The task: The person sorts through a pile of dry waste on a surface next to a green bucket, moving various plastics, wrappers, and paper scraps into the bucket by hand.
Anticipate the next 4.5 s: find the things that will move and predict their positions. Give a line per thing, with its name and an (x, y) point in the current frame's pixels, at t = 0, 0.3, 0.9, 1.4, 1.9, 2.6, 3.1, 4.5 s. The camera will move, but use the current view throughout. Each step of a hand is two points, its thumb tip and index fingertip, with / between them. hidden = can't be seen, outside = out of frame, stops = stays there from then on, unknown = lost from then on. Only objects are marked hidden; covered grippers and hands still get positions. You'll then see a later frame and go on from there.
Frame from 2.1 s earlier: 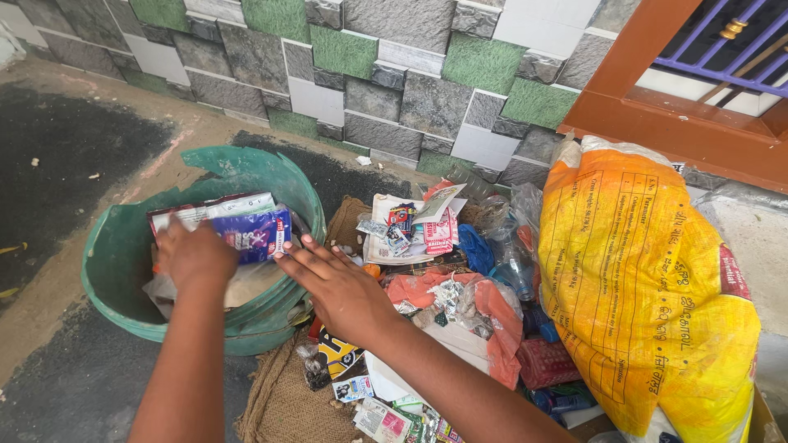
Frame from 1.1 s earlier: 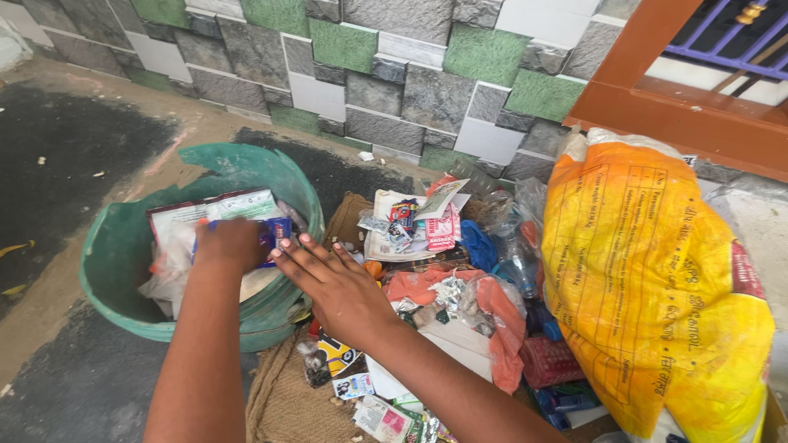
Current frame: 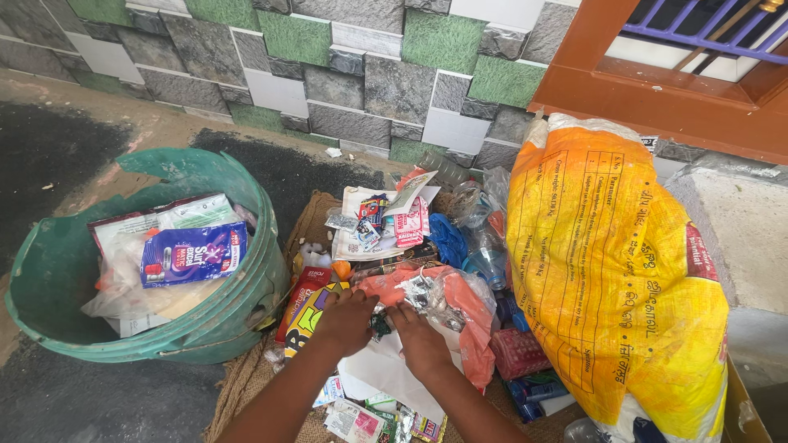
small silver and green foil wrappers: (412, 294) (410, 295) (412, 300) (403, 299) (310, 232) (181, 270) stops
yellow and purple printed card: (310, 317) (310, 317) (310, 317) (310, 317) (310, 317) (310, 317) (310, 317) (322, 303)
left hand: (371, 334)/(374, 298) (382, 340)/(378, 310) (382, 333)/(381, 313) (390, 318)/(388, 288) (317, 237)/(313, 191) (173, 237)/(156, 216) (188, 230)/(191, 217) (339, 357)/(337, 284)
right hand: (408, 353)/(393, 310) (407, 355)/(393, 315) (404, 357)/(392, 325) (401, 328)/(396, 311) (345, 253)/(334, 233) (235, 310)/(201, 278) (250, 313)/(209, 280) (379, 360)/(374, 308)

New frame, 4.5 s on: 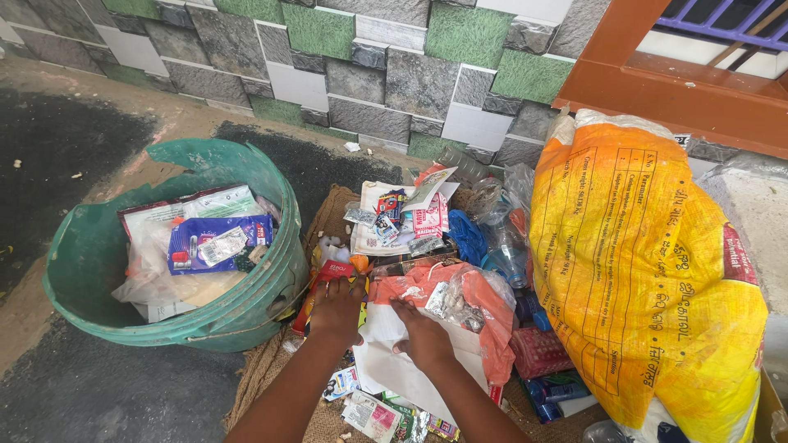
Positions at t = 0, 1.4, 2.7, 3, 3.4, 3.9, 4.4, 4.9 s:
yellow and purple printed card: (342, 293) (368, 201) (212, 237) (214, 246) (216, 255) (219, 254) (202, 263) (202, 263)
long salmon-pink fabric strip: (400, 288) (400, 288) (400, 288) (400, 288) (400, 288) (400, 288) (400, 288) (420, 278)
left hand: (358, 346)/(357, 274) (388, 238)/(364, 177) (234, 287)/(236, 246) (220, 300)/(236, 260) (222, 300)/(223, 277) (227, 298)/(231, 286) (255, 189)/(261, 176) (391, 307)/(403, 285)
right hand: (397, 351)/(393, 300) (359, 288)/(367, 243) (286, 306)/(244, 261) (286, 306)/(246, 261) (291, 307)/(249, 263) (297, 311)/(250, 265) (396, 323)/(387, 289) (418, 339)/(414, 299)

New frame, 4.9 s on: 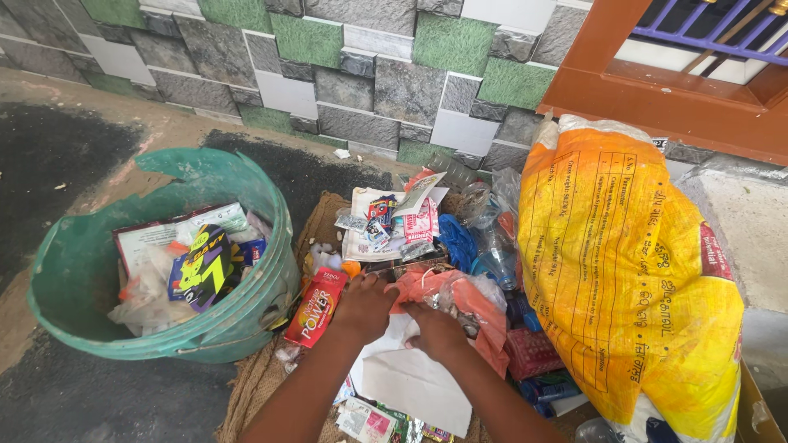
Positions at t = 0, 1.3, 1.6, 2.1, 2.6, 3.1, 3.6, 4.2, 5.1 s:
long salmon-pink fabric strip: (410, 284) (390, 272) (367, 258) (362, 239) (367, 247) (390, 259) (291, 187) (205, 201) (189, 254)
left hand: (383, 314)/(394, 291) (377, 246)/(382, 243) (366, 230)/(370, 223) (354, 227)/(362, 198) (360, 248)/(377, 215) (372, 293)/(364, 244) (285, 178)/(282, 125) (162, 264)/(166, 258) (239, 287)/(246, 286)
right hand: (410, 345)/(406, 305) (416, 300)/(428, 260) (390, 296)/(400, 262) (366, 290)/(364, 281) (368, 281)/(368, 280) (397, 254)/(393, 256) (394, 257)/(377, 262) (246, 326)/(239, 280) (242, 299)/(238, 285)

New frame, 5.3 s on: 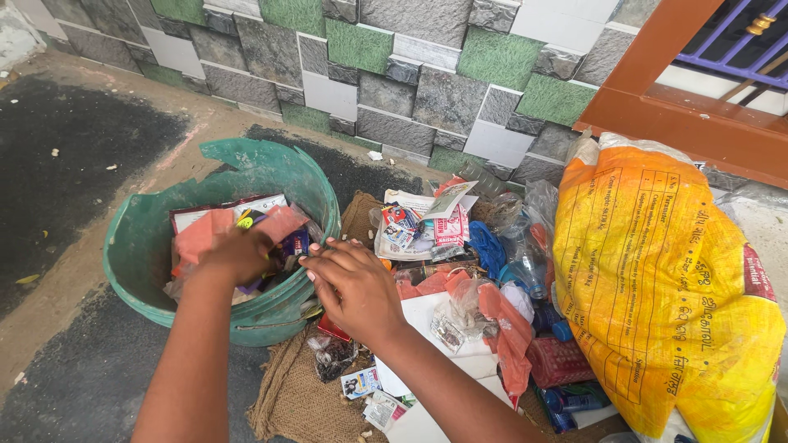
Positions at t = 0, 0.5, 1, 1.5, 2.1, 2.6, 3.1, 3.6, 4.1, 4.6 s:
long salmon-pink fabric strip: (234, 229) (200, 243) (203, 228) stops
white paper sheet: (425, 322) (425, 322) (425, 322) (425, 322) (437, 333) (446, 264) (322, 97) (227, 189) (238, 241) (238, 244)
left hand: (269, 268)/(267, 259) (295, 210)/(284, 203) (415, 290)/(417, 275) (396, 329)/(397, 324) (416, 312)/(416, 294) (422, 258)/(424, 245) (266, 128)/(260, 129) (243, 226)/(244, 218) (270, 297)/(275, 267) (286, 284)/(281, 255)
right hand: (311, 275)/(305, 262) (341, 291)/(317, 265) (434, 333)/(425, 288) (443, 348)/(431, 290) (444, 312)/(443, 286) (465, 267)/(477, 233) (402, 278)/(415, 228) (302, 287)/(303, 240) (304, 278)/(305, 253) (304, 275)/(306, 257)

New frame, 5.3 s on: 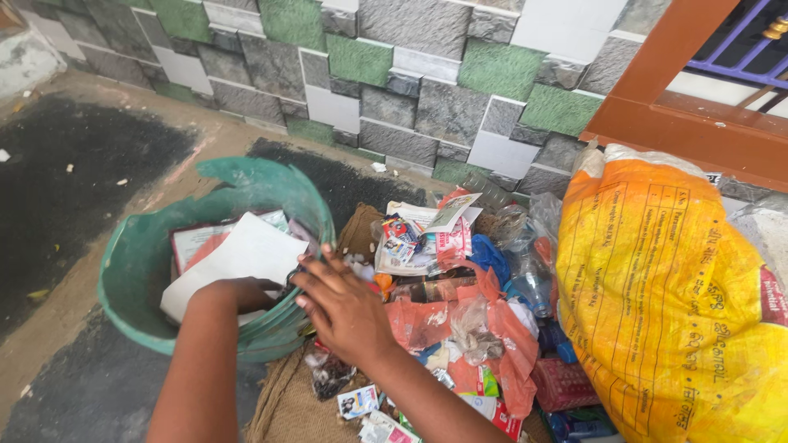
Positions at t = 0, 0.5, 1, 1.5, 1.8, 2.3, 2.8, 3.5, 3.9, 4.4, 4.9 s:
broken green plastic bucket: (217, 261) (216, 256) (236, 254) (232, 251) (228, 254) (220, 252) (210, 260) stops
knotted salmon-pink fabric strip: (480, 277) (480, 277) (480, 277) (480, 277) (480, 277) (480, 277) (464, 252) (455, 238) (425, 239) (235, 212) (254, 253)
left hand: (271, 306)/(280, 288) (306, 217)/(293, 226) (344, 255)/(318, 221) (341, 254)/(315, 221) (338, 256)/(313, 213) (340, 253)/(311, 216) (344, 251)/(307, 190) (444, 275)/(436, 240) (411, 260)/(409, 245) (231, 219)/(214, 208) (231, 251)/(216, 230)
right hand: (301, 299)/(297, 278) (364, 320)/(359, 275) (479, 322)/(467, 284) (484, 315)/(467, 285) (481, 315)/(471, 286) (484, 321)/(477, 291) (478, 281)/(478, 258) (466, 250)/(460, 230) (429, 264)/(427, 236) (296, 301)/(288, 257) (314, 303)/(288, 267)

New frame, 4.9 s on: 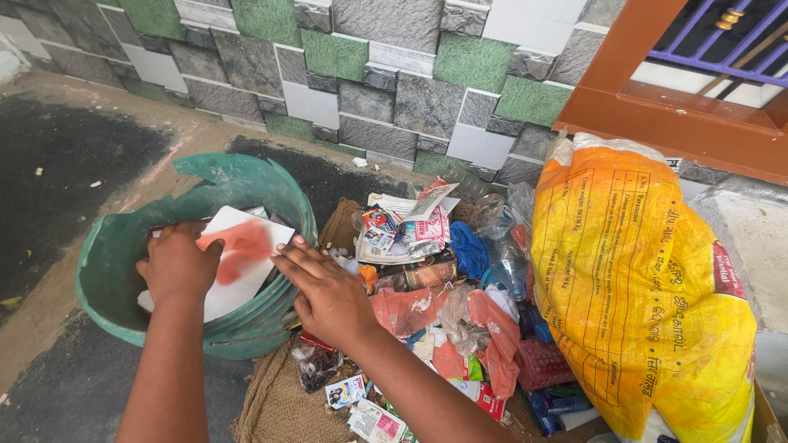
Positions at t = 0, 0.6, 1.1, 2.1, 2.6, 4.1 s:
flattened dark brown carton: (416, 276) (416, 276) (416, 276) (430, 264) (438, 252) (220, 257)
left hand: (219, 246)/(202, 226) (251, 252)/(246, 241) (341, 205)/(339, 201) (411, 292)/(397, 256) (408, 279)/(410, 247) (238, 293)/(225, 246)
right hand: (303, 291)/(276, 256) (311, 296)/(279, 254) (414, 280)/(403, 249) (449, 266)/(461, 248) (466, 242)/(463, 230) (274, 295)/(270, 256)

